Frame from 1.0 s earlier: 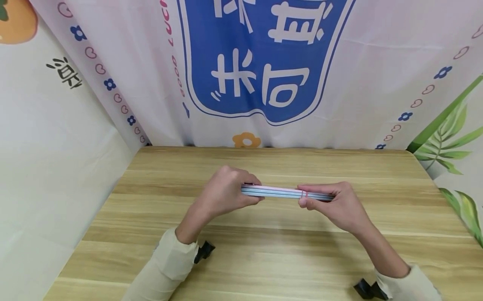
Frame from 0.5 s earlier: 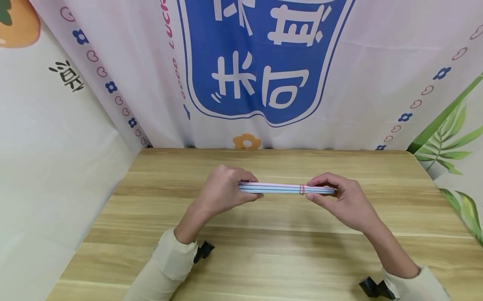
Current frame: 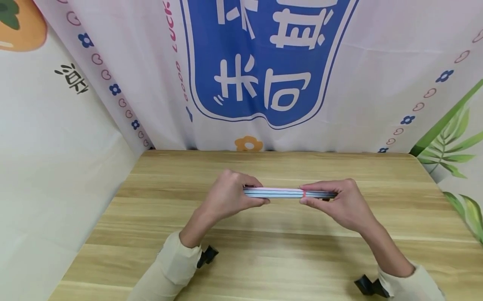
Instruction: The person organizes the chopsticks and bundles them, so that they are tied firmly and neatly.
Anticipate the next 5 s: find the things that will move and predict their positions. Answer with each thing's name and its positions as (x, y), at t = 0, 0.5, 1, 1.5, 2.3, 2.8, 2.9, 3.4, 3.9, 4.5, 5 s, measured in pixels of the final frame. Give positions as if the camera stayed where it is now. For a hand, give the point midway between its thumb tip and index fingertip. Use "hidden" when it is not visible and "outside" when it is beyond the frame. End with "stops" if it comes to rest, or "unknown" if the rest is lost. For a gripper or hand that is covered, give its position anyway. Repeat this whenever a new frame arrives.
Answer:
red rubber band: (304, 194) (299, 189) (299, 192) (297, 195) (292, 194) (292, 195) (293, 196) (290, 196) (288, 200) (289, 197) (285, 199)
right hand: (293, 196) (293, 193) (291, 196) (282, 196) (285, 196) (283, 197) (286, 199) (284, 198) (276, 199) (282, 200) (277, 200)

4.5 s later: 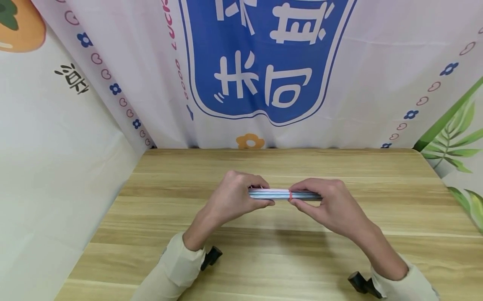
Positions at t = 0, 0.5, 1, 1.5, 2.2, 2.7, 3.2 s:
red rubber band: (291, 195) (287, 197) (281, 195) (280, 197) (280, 199) stops
left hand: (264, 199) (265, 200) (260, 199) (259, 203) (258, 203) (248, 201) (243, 203)
right hand: (284, 197) (279, 198) (296, 198) (301, 200) (313, 203) (317, 207) (312, 206)

